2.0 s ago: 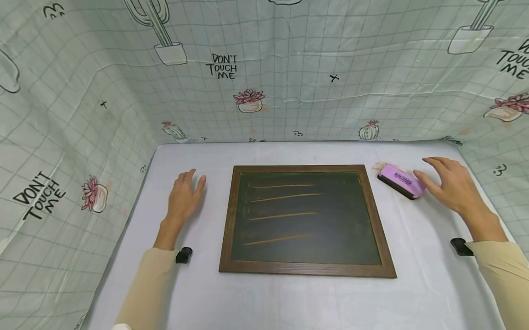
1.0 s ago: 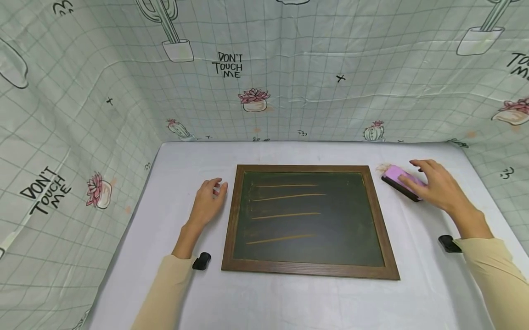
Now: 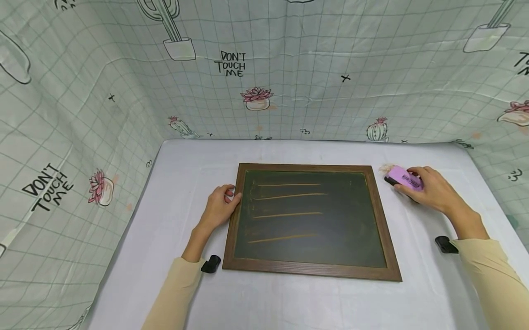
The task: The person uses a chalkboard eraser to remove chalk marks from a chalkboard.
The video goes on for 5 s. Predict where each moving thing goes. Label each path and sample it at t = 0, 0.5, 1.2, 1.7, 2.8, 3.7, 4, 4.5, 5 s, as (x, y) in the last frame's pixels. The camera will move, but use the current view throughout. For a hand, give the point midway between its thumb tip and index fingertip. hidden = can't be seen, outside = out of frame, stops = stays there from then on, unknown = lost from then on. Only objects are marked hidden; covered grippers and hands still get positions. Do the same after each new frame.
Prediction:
purple chalkboard eraser: (407, 182) (407, 185) (403, 180) (397, 178) (370, 174) (347, 178) (342, 180) (337, 180) (333, 179)
right hand: (402, 179) (403, 183) (401, 180) (395, 178) (367, 176) (343, 179) (339, 181) (334, 181) (328, 181)

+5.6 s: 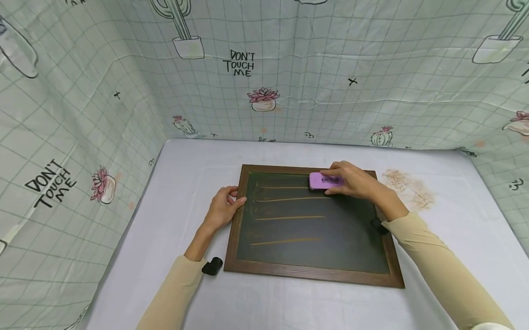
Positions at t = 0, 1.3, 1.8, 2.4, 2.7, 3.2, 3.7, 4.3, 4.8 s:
purple chalkboard eraser: (327, 182) (307, 181) (295, 181) (281, 183) (275, 183) (271, 184) (276, 185) (288, 184) (300, 184)
right hand: (324, 183) (304, 183) (293, 183) (280, 184) (274, 185) (270, 186) (276, 187) (287, 187) (299, 186)

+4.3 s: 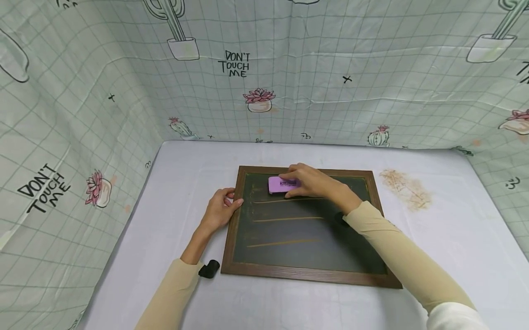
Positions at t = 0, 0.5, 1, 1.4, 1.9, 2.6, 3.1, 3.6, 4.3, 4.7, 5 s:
purple chalkboard eraser: (284, 184) (297, 184) (310, 183) (322, 183) (336, 183) (345, 184) (350, 191) (347, 196) (340, 196) (335, 196) (330, 196)
right hand: (284, 187) (296, 186) (309, 186) (320, 185) (333, 185) (341, 186) (346, 193) (344, 198) (337, 198) (332, 198) (327, 197)

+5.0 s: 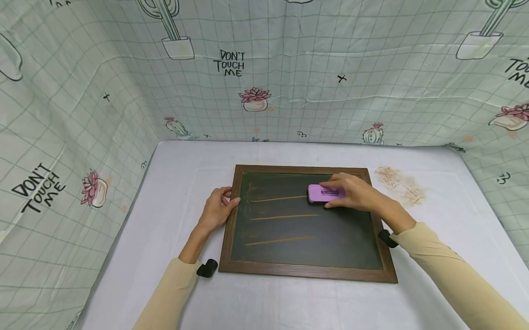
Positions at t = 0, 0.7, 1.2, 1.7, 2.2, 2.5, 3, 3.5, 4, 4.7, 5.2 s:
purple chalkboard eraser: (326, 193) (315, 193) (306, 193) (298, 193) (289, 194) (284, 195) (273, 196) (262, 197) (262, 197) (275, 196) (287, 196)
right hand: (323, 195) (313, 195) (304, 195) (296, 195) (289, 196) (283, 197) (273, 198) (262, 199) (262, 199) (275, 199) (287, 198)

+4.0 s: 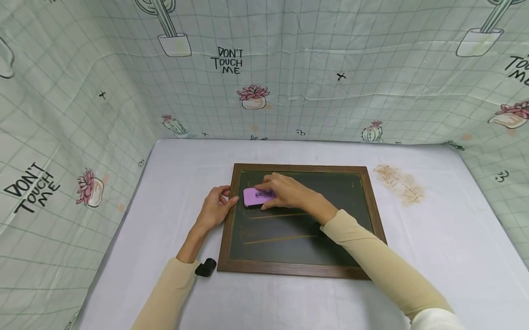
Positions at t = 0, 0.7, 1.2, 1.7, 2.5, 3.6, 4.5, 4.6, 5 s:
purple chalkboard eraser: (260, 196) (274, 195) (286, 195) (301, 194) (323, 193) (340, 198) (337, 210) (337, 209) (330, 210)
right hand: (260, 198) (274, 198) (286, 197) (301, 197) (321, 195) (336, 201) (335, 212) (334, 212) (328, 212)

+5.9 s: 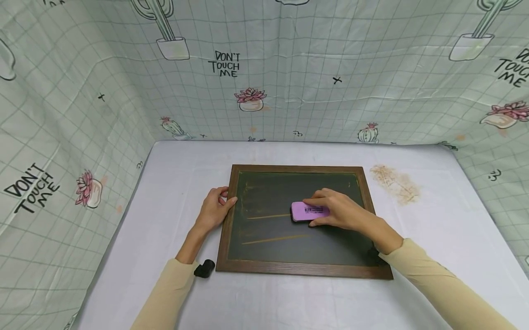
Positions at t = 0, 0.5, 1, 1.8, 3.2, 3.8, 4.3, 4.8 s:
purple chalkboard eraser: (311, 211) (299, 212) (288, 213) (269, 217) (269, 213) (283, 212) (293, 212) (306, 212)
right hand: (307, 212) (297, 213) (287, 215) (269, 218) (269, 215) (282, 214) (292, 214) (305, 214)

